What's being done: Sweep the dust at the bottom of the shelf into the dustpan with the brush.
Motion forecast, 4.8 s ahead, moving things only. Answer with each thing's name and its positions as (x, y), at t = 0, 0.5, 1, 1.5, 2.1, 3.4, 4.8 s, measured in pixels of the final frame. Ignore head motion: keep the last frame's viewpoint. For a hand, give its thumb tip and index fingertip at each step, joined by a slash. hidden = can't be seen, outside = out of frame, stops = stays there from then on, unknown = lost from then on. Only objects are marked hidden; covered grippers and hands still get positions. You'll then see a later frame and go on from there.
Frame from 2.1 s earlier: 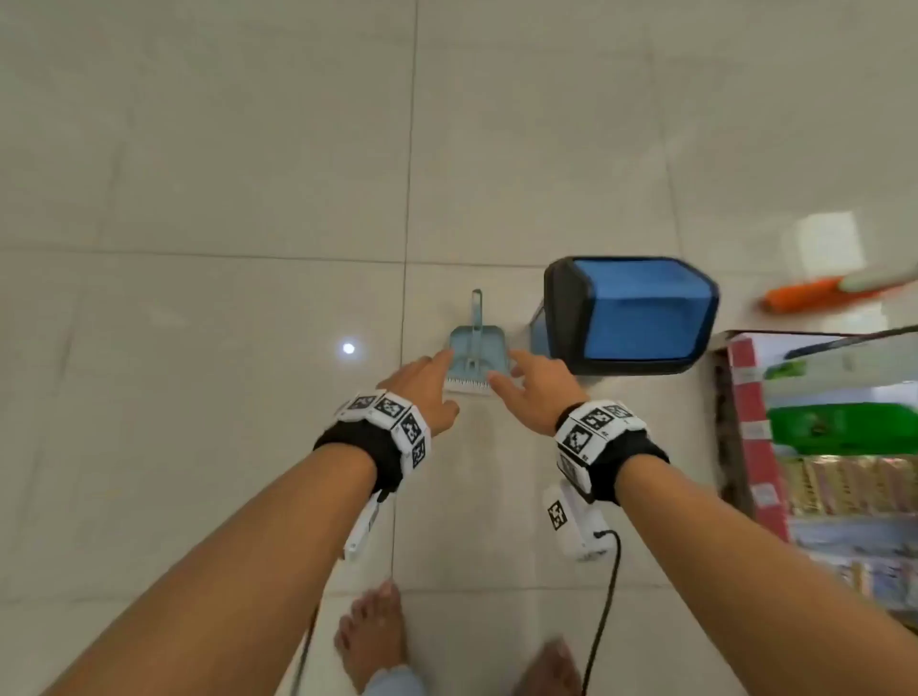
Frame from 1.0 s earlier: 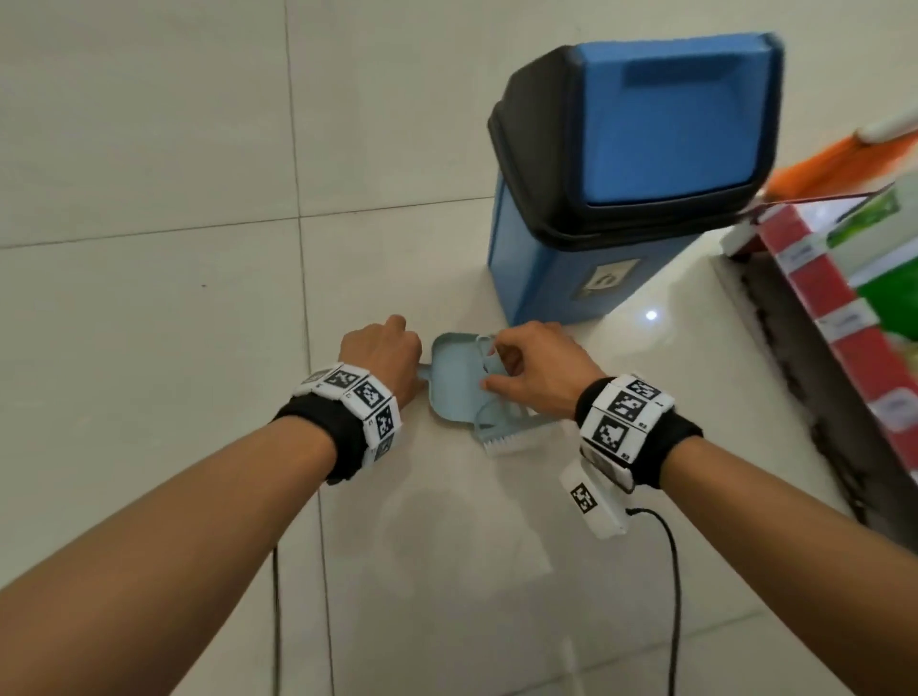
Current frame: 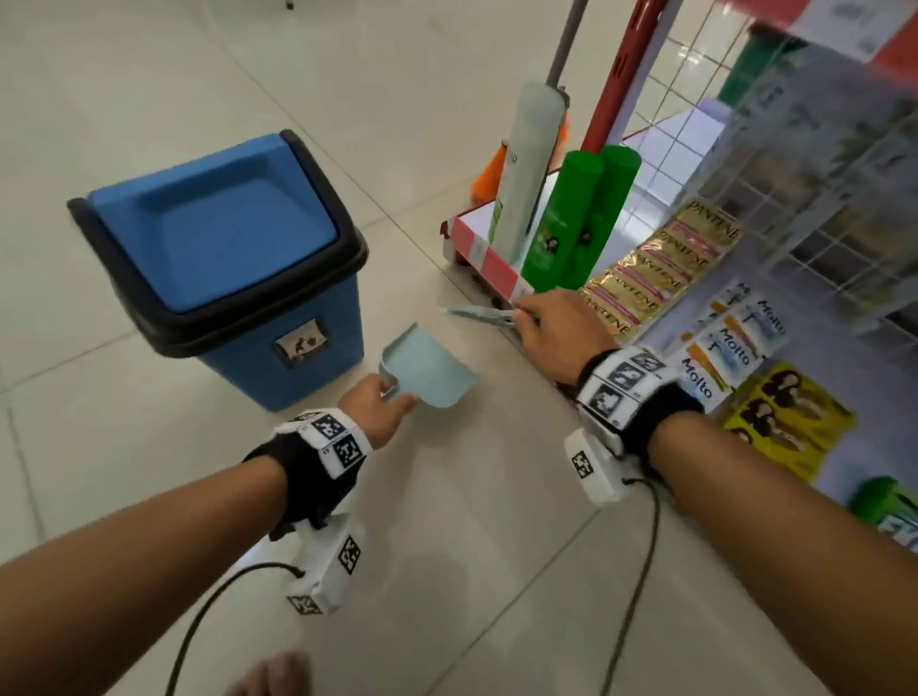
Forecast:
light blue dustpan: (426, 369) (430, 342) (425, 359) (433, 362) (435, 366) (427, 402) (427, 403)
small light blue hand brush: (485, 314) (458, 284) (454, 276) (455, 284) (453, 284) (424, 304) (463, 332)
left hand: (417, 396)/(396, 394) (421, 360)/(412, 370) (409, 382)/(409, 390) (414, 385)/(418, 391) (414, 389)/(418, 394) (407, 426)/(409, 431) (402, 426)/(403, 425)
right hand: (516, 310)/(513, 325) (474, 292)/(475, 297) (468, 291)/(472, 296) (472, 290)/(471, 297) (480, 289)/(483, 300) (460, 305)/(449, 311) (496, 343)/(483, 345)

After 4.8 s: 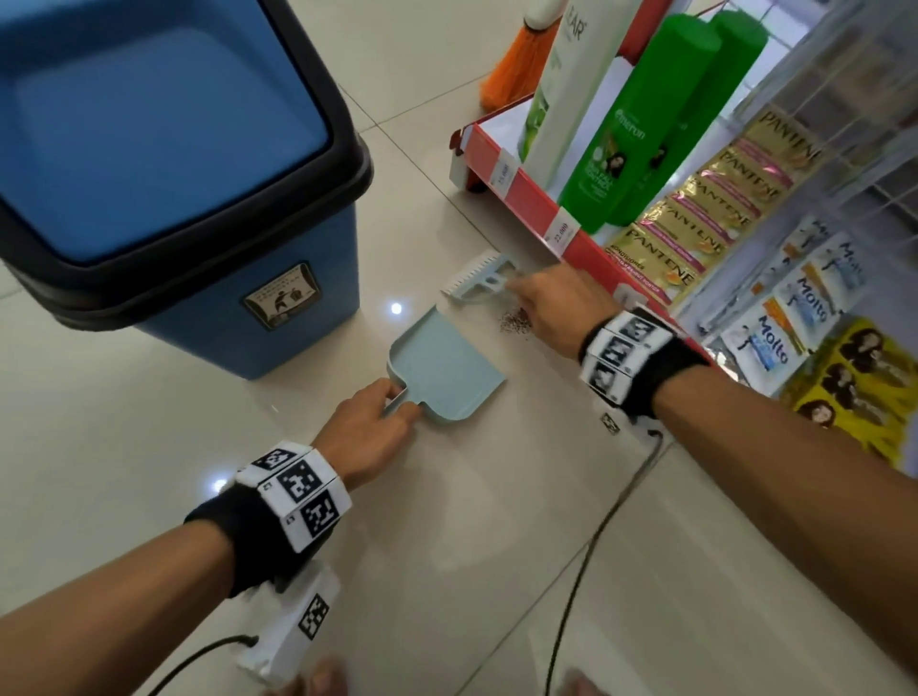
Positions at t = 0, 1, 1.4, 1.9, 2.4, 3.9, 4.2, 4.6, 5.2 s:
light blue dustpan: (443, 367) (479, 413) (502, 401) (501, 408) (509, 408) (491, 424) (494, 422) (500, 427) (513, 442)
small light blue hand brush: (485, 278) (545, 319) (613, 361) (554, 323) (557, 308) (567, 367) (630, 402) (611, 394) (570, 315)
left hand: (416, 398)/(415, 394) (449, 451)/(451, 460) (472, 440)/(474, 445) (468, 443)/(470, 454) (479, 441)/(478, 453) (460, 451)/(457, 468) (465, 448)/(463, 466) (471, 452)/(467, 468) (484, 464)/(479, 478)
right hand: (528, 294)/(508, 295) (580, 341)/(568, 334) (627, 391)/(634, 408) (592, 350)/(585, 344) (592, 329)/(588, 331) (599, 384)/(594, 373) (666, 404)/(659, 403) (636, 409)/(635, 416) (595, 345)/(585, 305)

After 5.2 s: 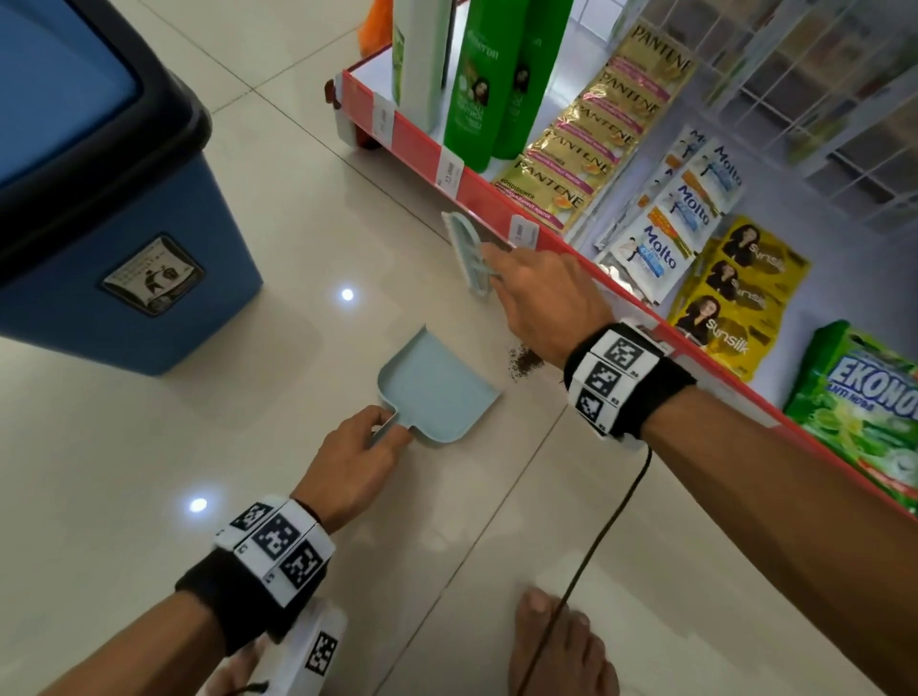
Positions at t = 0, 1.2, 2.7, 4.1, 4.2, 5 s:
light blue dustpan: (435, 387) (390, 356) (459, 397) (521, 406) (524, 409) (512, 413)
small light blue hand brush: (469, 254) (477, 284) (584, 361) (621, 384) (598, 356) (561, 308)
left hand: (408, 414)/(408, 428) (361, 390)/(371, 399) (427, 423)/(423, 439) (503, 437)/(465, 467) (505, 441)/(465, 471) (490, 448)/(449, 478)
right hand: (496, 279)/(483, 243) (504, 299)/(505, 307) (639, 373)/(631, 381) (651, 413)/(639, 410) (630, 390)/(620, 381) (595, 343)/(582, 326)

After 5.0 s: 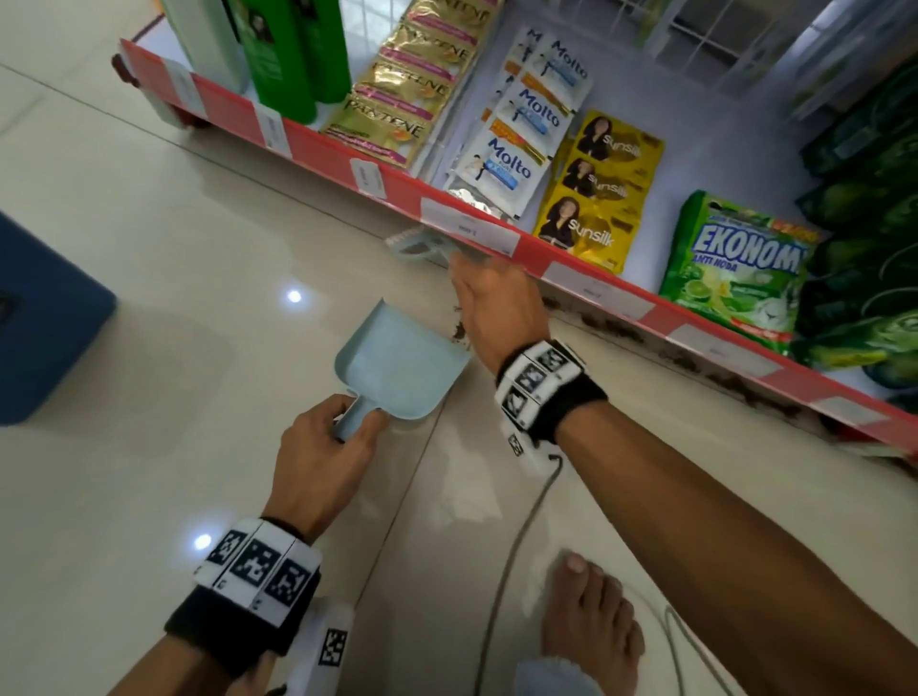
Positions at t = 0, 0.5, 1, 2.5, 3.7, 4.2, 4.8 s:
light blue dustpan: (399, 363) (404, 368) (364, 382) (272, 361) (342, 346) (354, 364) (403, 384)
small light blue hand brush: (426, 245) (479, 280) (426, 261) (237, 219) (469, 294) (384, 258) (459, 282)
left hand: (385, 403)/(348, 443) (392, 406)/(352, 447) (353, 422)/(322, 466) (271, 405)/(247, 454) (333, 391)/(303, 431) (340, 408)/(319, 436) (382, 434)/(365, 454)
right hand: (467, 273)/(455, 259) (525, 318)/(509, 297) (477, 296)/(463, 295) (274, 212)/(277, 219) (525, 291)/(515, 301) (431, 278)/(407, 272) (523, 310)/(491, 273)

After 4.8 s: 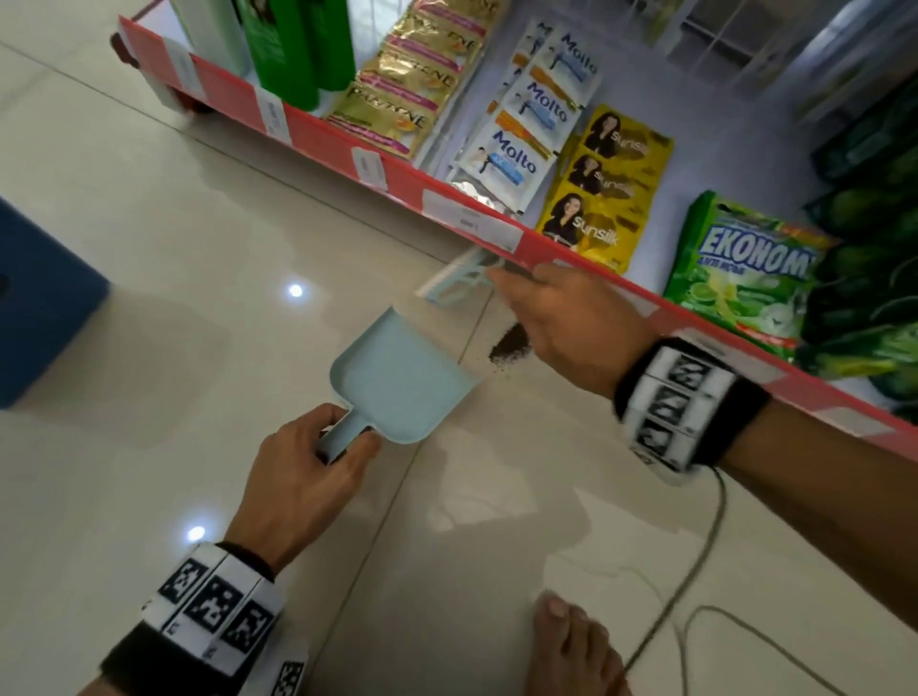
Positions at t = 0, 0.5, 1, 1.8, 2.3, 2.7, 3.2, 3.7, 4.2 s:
light blue dustpan: (399, 379) (450, 393) (438, 395) (438, 424) (490, 405) (516, 402) (569, 420) (601, 431) (637, 440)
small light blue hand brush: (459, 277) (600, 339) (496, 305) (501, 345) (599, 330) (603, 357) (637, 355) (713, 380) (819, 432)
left hand: (375, 429)/(357, 449) (421, 441)/(400, 465) (420, 446)/(390, 469) (415, 473)/(377, 500) (451, 449)/(425, 469) (476, 444)/(454, 458) (527, 459)/(509, 465) (570, 466)/(545, 470) (604, 469)/(586, 479)
right hand: (524, 307)/(492, 269) (648, 367)/(636, 362) (549, 330)/(527, 318) (549, 361)/(533, 353) (643, 353)/(636, 337) (640, 385)/(634, 379) (642, 397)/(645, 384) (712, 412)/(718, 398) (820, 448)/(806, 426)

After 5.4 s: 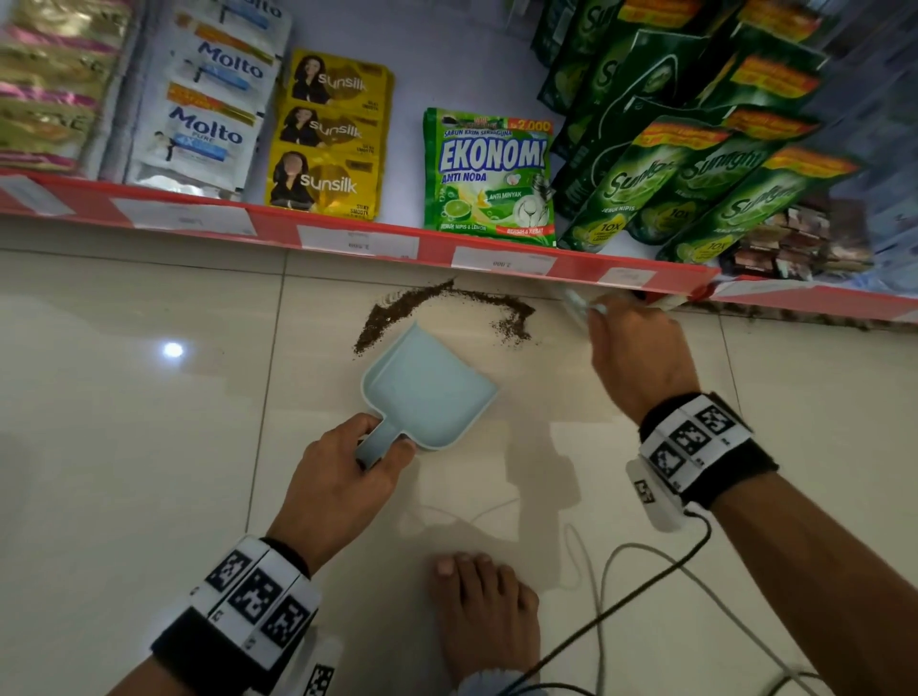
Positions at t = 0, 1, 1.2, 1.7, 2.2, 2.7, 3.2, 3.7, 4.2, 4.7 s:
light blue dustpan: (426, 389) (362, 389) (356, 385) (331, 388) (328, 387) (353, 398) (347, 405) (332, 398) (315, 396) (300, 404)
small light blue hand brush: (579, 303) (508, 303) (466, 306) (458, 290) (495, 292) (557, 306) (438, 327) (433, 328) (437, 275) (409, 275)
left hand: (406, 437)/(392, 450) (345, 440)/(327, 464) (337, 433)/(320, 458) (315, 439)/(304, 456) (312, 438)/(298, 459) (337, 448)/(321, 466) (331, 458)/(317, 474) (318, 450)/(304, 469) (296, 451)/(280, 471) (282, 461)/(270, 480)
right hand: (601, 318)/(600, 325) (525, 330)/(512, 306) (500, 335)/(481, 307) (475, 316)/(455, 290) (519, 319)/(499, 287) (573, 328)/(561, 305) (456, 345)/(446, 327) (458, 354)/(444, 329) (461, 314)/(432, 272) (444, 306)/(420, 269)

